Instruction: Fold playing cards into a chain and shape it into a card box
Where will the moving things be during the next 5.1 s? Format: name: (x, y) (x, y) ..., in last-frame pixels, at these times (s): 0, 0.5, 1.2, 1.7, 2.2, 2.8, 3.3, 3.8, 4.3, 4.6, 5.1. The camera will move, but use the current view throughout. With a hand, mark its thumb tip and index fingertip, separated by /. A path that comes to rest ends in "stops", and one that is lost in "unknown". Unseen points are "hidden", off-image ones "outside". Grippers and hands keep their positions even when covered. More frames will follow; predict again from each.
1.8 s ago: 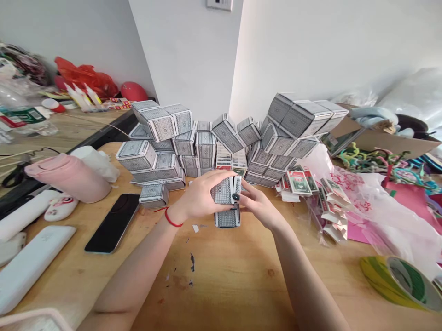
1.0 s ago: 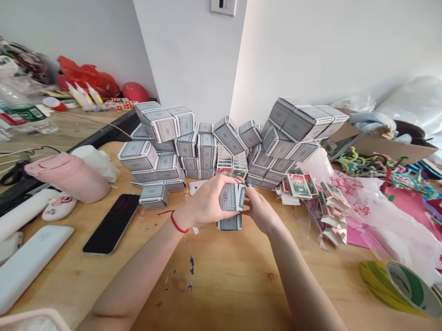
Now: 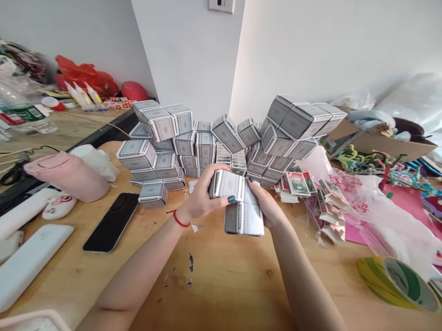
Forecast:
L-shaped playing-card box: (238, 202) (229, 206) (225, 218) (223, 216) (222, 224) (223, 229) (220, 230) (223, 228) (222, 228) (220, 222) (219, 214)
left hand: (232, 198)/(230, 171) (208, 187)/(212, 180) (213, 209)/(208, 195) (209, 206)/(206, 190) (205, 212)/(201, 199) (204, 216)/(198, 202) (204, 219)/(202, 205) (207, 220)/(201, 205) (205, 219)/(200, 204) (203, 215)/(197, 203) (205, 215)/(201, 200)
right hand: (250, 180)/(240, 181) (237, 187)/(237, 187) (233, 209)/(233, 199) (231, 208)/(230, 198) (233, 212)/(230, 204) (232, 213)/(228, 207) (232, 217)/(228, 209) (234, 219)/(231, 208) (234, 220)/(231, 208) (234, 226)/(235, 205) (231, 226)/(230, 207)

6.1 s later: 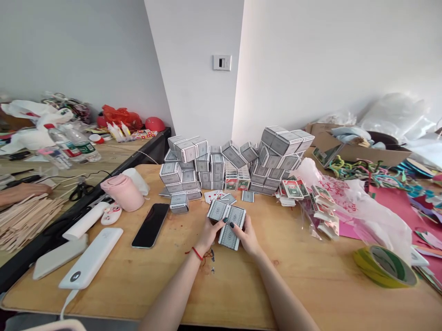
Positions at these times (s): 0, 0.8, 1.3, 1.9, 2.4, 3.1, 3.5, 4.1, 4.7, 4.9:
L-shaped playing-card box: (229, 222) (230, 233) (233, 221) (228, 219) (227, 214) (231, 210) (232, 216) (234, 221) (234, 216) (233, 216)
left hand: (224, 220)/(223, 209) (222, 214)/(223, 220) (212, 206)/(223, 206) (212, 208)/(214, 204) (222, 215)/(220, 202) (220, 212)/(220, 201) (220, 211)/(225, 205) (225, 217)/(224, 209) (228, 221)/(222, 202) (223, 217)/(221, 202)
right hand: (234, 224)/(237, 214) (242, 224)/(235, 222) (247, 214)/(244, 211) (246, 216)/(240, 213) (245, 217)/(244, 210) (245, 216)/(241, 214) (241, 224)/(235, 214) (238, 223)/(234, 217) (236, 222)/(236, 213) (246, 218)/(252, 207)

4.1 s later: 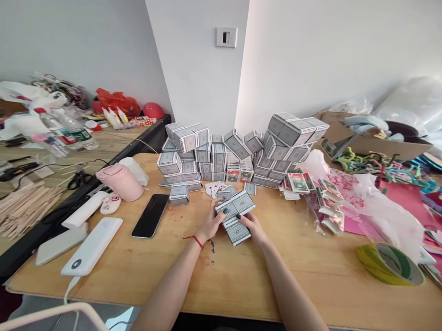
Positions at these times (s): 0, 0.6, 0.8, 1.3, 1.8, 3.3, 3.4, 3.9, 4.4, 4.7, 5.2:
left hand: (226, 211)/(225, 202) (229, 215)/(224, 195) (224, 211)/(222, 195) (218, 211)/(222, 201) (216, 220)/(218, 207) (226, 223)/(227, 211) (227, 222)/(228, 211) (224, 226)/(220, 190) (219, 222)/(225, 199) (220, 221)/(227, 201) (227, 214)/(222, 196)
right hand: (239, 217)/(235, 211) (237, 215)/(238, 207) (248, 212)/(255, 200) (255, 210)/(253, 212) (259, 214)/(260, 217) (231, 223)/(235, 203) (231, 223)/(236, 203) (236, 221)/(247, 195) (229, 222)/(241, 196) (230, 220)/(240, 195) (237, 205)/(238, 196)

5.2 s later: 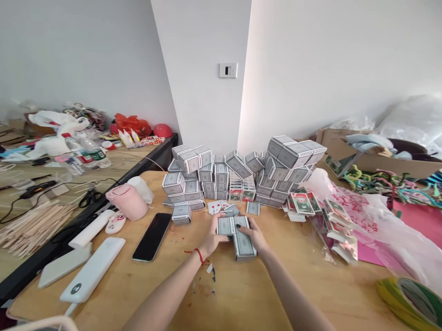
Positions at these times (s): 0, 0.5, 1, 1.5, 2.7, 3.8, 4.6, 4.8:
L-shaped playing-card box: (238, 233) (238, 237) (237, 238) (238, 234) (238, 235) (235, 224) (239, 219) (241, 220)
left hand: (229, 237)/(225, 216) (223, 224)/(224, 222) (221, 222)/(223, 220) (226, 222)/(226, 218) (224, 218)/(225, 220) unknown
right hand: (239, 227)/(241, 217) (242, 226)/(241, 220) (243, 225)/(241, 220) (244, 222)/(241, 217) (243, 224)/(242, 220) (249, 221)/(244, 216) (250, 225)/(246, 216) (250, 228)/(249, 214)

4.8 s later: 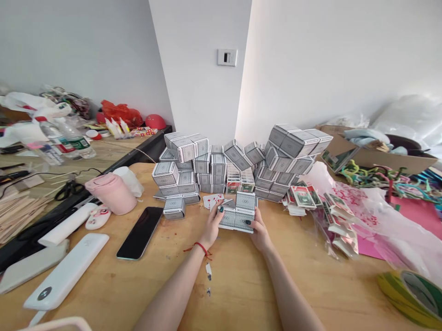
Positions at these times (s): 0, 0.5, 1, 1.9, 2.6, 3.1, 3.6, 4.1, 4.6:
L-shaped playing-card box: (240, 214) (240, 217) (241, 218) (233, 216) (231, 210) (231, 208) (230, 207) (230, 210) (234, 213)
left hand: (222, 211)/(224, 202) (223, 211)/(225, 204) (226, 212)/(228, 213) (213, 208)/(214, 201) (226, 211)/(218, 198) (224, 209)/(221, 197) (217, 207)/(217, 198) (220, 210)/(219, 200) (225, 211)/(224, 201)
right hand: (250, 222)/(249, 208) (245, 219)/(248, 205) (247, 218)/(247, 207) (251, 214)/(254, 201) (253, 211)/(253, 201) (250, 213)/(249, 201) (244, 220)/(247, 203) (241, 224)/(245, 202) (249, 214)/(244, 209)

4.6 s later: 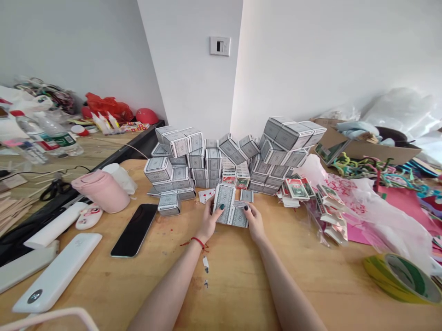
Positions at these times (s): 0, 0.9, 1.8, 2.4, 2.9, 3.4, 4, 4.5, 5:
L-shaped playing-card box: (229, 208) (227, 203) (228, 207) (211, 203) (187, 201) (196, 200) (204, 210) (210, 210) (199, 197)
small pile of folded cards: (228, 200) (228, 200) (228, 200) (228, 200) (228, 200) (228, 200) (228, 200) (232, 214) (230, 210)
left hand: (220, 206)/(219, 196) (222, 210)/(212, 191) (220, 208)/(216, 195) (209, 214)/(197, 197) (192, 216)/(170, 202) (196, 212)/(176, 194) (187, 208)/(181, 207) (212, 225)/(212, 204) (201, 213)/(188, 198)
right hand: (244, 208)/(240, 203) (243, 210)/(246, 196) (243, 210)/(243, 200) (249, 205)/(240, 203) (244, 208)/(240, 206) (242, 208)/(238, 206) (241, 209)/(237, 207) (240, 209)/(237, 207) (229, 217)/(223, 211)

